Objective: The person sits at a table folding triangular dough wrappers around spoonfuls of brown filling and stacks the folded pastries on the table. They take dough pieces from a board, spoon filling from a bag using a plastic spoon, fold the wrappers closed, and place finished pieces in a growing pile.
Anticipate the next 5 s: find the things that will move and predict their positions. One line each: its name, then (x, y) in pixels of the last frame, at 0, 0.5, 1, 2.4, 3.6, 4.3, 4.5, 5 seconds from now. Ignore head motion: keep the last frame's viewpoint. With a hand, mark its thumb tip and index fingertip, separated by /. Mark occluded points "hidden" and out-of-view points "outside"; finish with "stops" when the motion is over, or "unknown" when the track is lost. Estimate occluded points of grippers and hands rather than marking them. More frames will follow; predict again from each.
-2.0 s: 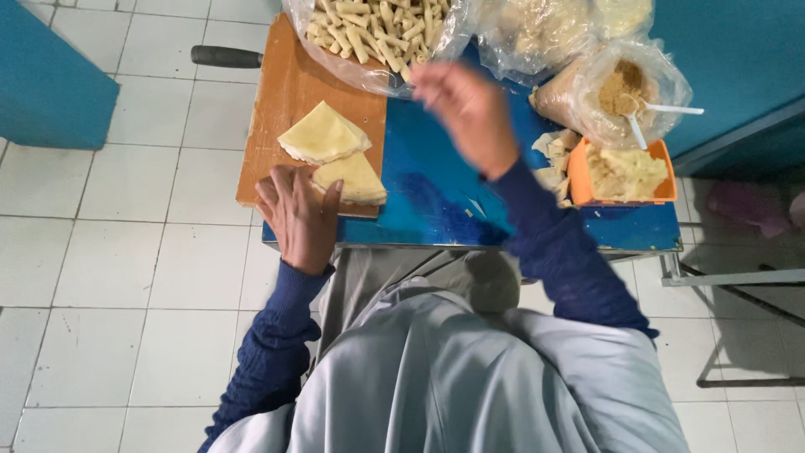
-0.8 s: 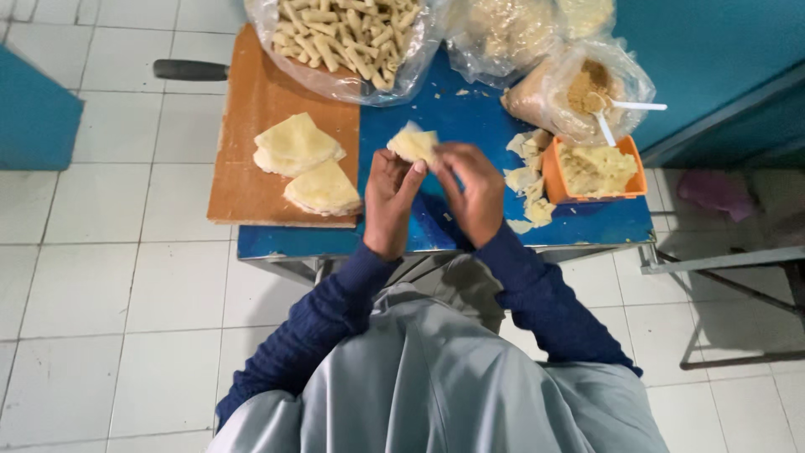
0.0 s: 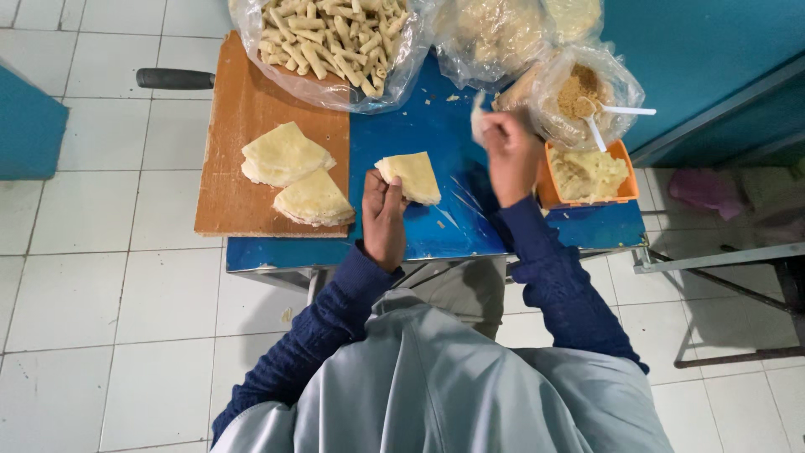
thin triangular dough wrapper: (479, 118) (442, 137) stops
left hand: (395, 175)/(399, 173) (407, 179)/(411, 178) (390, 174)/(397, 175) (410, 182)/(407, 183) (414, 180)/(416, 176) (401, 181)/(401, 174) stops
right hand: (480, 113)/(479, 107) (425, 192)/(435, 172) (477, 134)/(473, 132) (428, 185)/(431, 176) (459, 156)/(454, 156) (451, 173)/(448, 165) (451, 174)/(445, 164) (447, 164)/(445, 163)

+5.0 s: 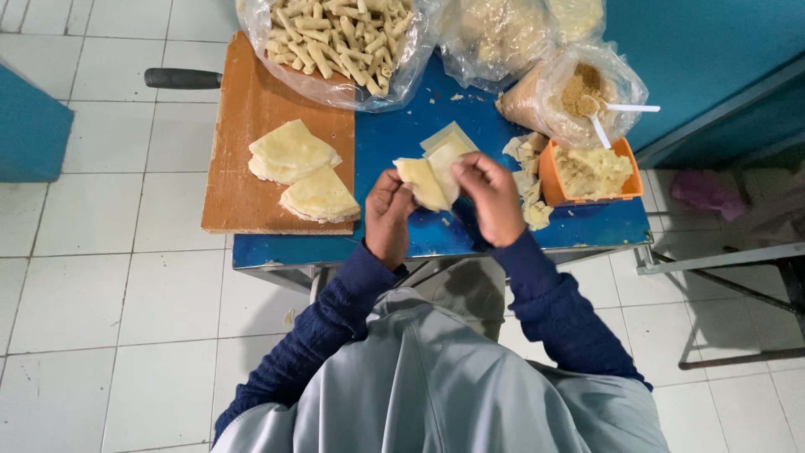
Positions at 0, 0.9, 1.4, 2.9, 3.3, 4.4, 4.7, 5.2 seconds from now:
left hand: (408, 180)/(413, 175) (402, 179)/(399, 174) (418, 185)/(415, 184) (406, 185)/(404, 185) (425, 192)/(409, 180) (398, 183)/(393, 179) (408, 184)/(407, 179) (407, 181)/(406, 179)
right hand: (453, 163)/(451, 162) (455, 178)/(448, 169) (440, 177)/(441, 174) (430, 200)/(438, 178) (439, 192)/(436, 188) (461, 205)/(457, 199) (455, 194)/(456, 185) (481, 171)/(484, 172)

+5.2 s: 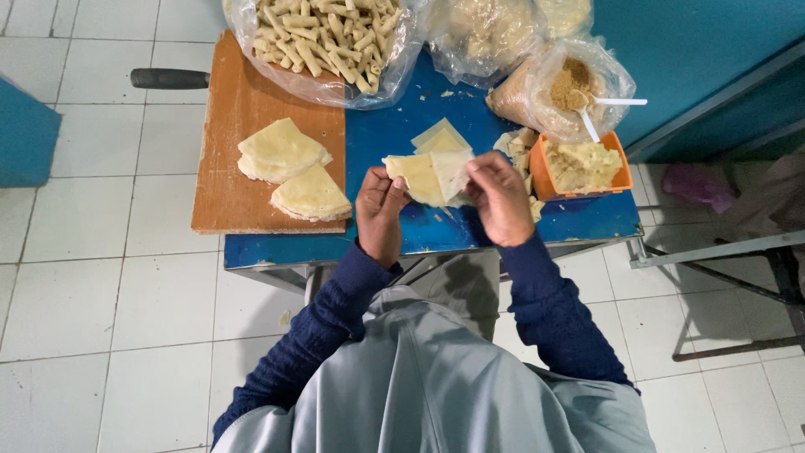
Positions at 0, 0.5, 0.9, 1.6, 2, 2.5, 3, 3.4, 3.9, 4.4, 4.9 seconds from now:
thin triangular dough wrapper: (453, 174) (444, 188) (442, 194) hidden hidden hidden hidden hidden hidden hidden hidden
thin triangular dough wrapper: hidden hidden hidden (481, 166) (469, 170) (446, 199) (436, 211) hidden hidden hidden hidden
left hand: (401, 178)/(400, 176) (387, 178)/(383, 176) (400, 179)/(394, 179) (394, 176)/(392, 177) (396, 179)/(395, 179) (398, 179)/(390, 179) (406, 181)/(407, 182) (415, 184)/(415, 184) (425, 188)/(423, 184) (425, 185)/(425, 175) (396, 184)/(391, 176)
right hand: (473, 166)/(476, 168) (469, 205)/(458, 194) (450, 210)/(447, 199) (492, 158)/(486, 158) (488, 161)/(484, 157) (458, 221)/(448, 211) (452, 206)/(452, 193) (438, 182)/(434, 177) (442, 190)/(437, 189) (437, 193)/(438, 194) (497, 167)/(493, 167)

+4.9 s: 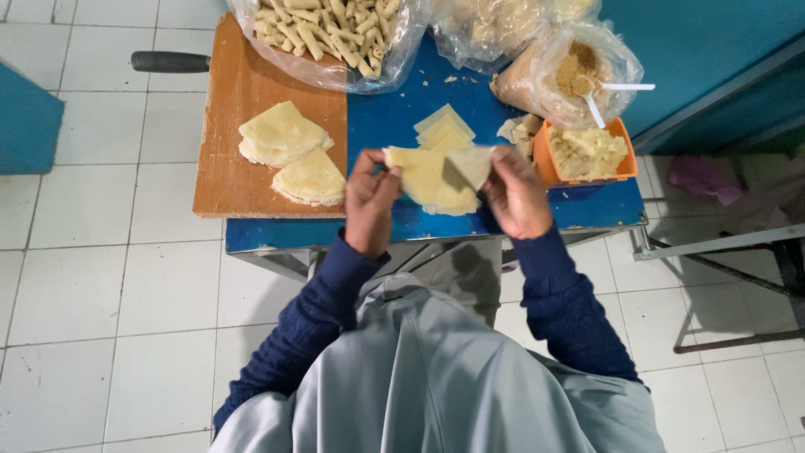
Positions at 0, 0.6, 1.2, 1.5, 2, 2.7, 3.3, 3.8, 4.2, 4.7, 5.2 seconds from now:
small stack of triangular dough wrappers: (419, 174) (292, 118) (270, 107) (278, 109) (278, 115) (270, 115) stops
thin triangular dough wrapper: (472, 165) (446, 199) (445, 196) (442, 199) (454, 201) stops
left hand: (397, 170)/(393, 162) (280, 118)/(250, 100) (259, 113)/(240, 85) (253, 109)/(248, 89) (254, 115)/(245, 97) (393, 212)/(395, 194) (398, 224)/(400, 208) (403, 230)/(407, 214) (432, 234)/(439, 199) (439, 236)/(439, 197) (436, 228)/(437, 200)
right hand: (499, 154)/(495, 154) (463, 218)/(457, 213) (441, 229)/(434, 207) (437, 233)/(423, 218) (559, 196)/(582, 161) (571, 193)/(580, 164) (572, 189)/(578, 160) (555, 195)/(571, 165) (514, 213)/(508, 176) (483, 205)/(461, 179) (487, 201)/(443, 178)

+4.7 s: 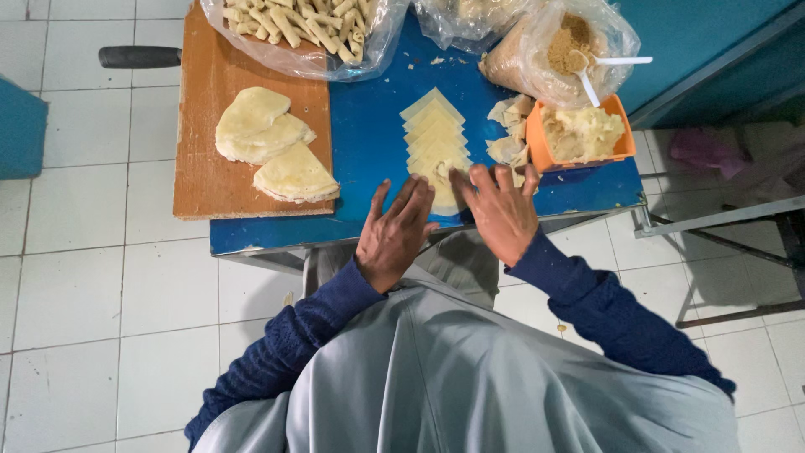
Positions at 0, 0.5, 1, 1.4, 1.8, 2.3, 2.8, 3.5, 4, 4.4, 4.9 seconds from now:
left hand: (433, 228)/(431, 189) (431, 219)/(429, 191) (436, 231)/(424, 197) (439, 229)/(424, 195) (438, 226)/(422, 196) (437, 224)/(423, 194) (416, 213)/(429, 185) (431, 200)/(421, 149) (432, 199)/(419, 146) (438, 186)/(419, 147) (434, 185)/(419, 145)
right hand: (477, 194)/(454, 168) (481, 190)/(435, 168) (479, 163)/(440, 137) (548, 174)/(554, 126) (566, 188)/(562, 148) (596, 193)/(582, 160) (470, 181)/(456, 151) (457, 167)/(445, 131) (477, 155)/(432, 130) (479, 131)/(446, 102) (482, 131)/(437, 109)

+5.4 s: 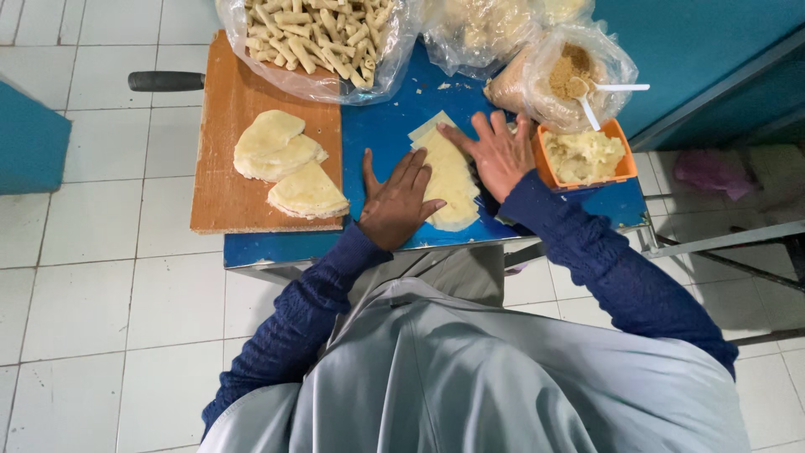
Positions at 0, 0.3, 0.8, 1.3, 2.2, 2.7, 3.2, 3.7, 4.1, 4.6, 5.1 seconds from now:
white plastic spoon: (585, 107) (585, 107) (585, 107) (585, 107) (585, 107) (585, 107) (585, 107) (586, 97) (580, 99) (590, 107) (472, 220)
left hand: (442, 204)/(426, 168) (443, 203)/(427, 169) (436, 208)/(425, 169) (438, 209)/(426, 169) (445, 205)/(427, 168) (446, 199)/(428, 165) (430, 199)/(415, 175) (435, 213)/(420, 202) (434, 210)/(425, 202) (434, 202)/(430, 197) (419, 209)/(415, 176)
right hand: (480, 140)/(440, 119) (474, 143)/(434, 118) (500, 219)/(451, 198) (502, 182)/(470, 166) (461, 131)/(431, 112) (463, 135)/(439, 119) (634, 97)/(633, 82) (594, 108)/(597, 102) (595, 106)/(588, 98) (612, 122)/(603, 111) (502, 230)/(488, 218)

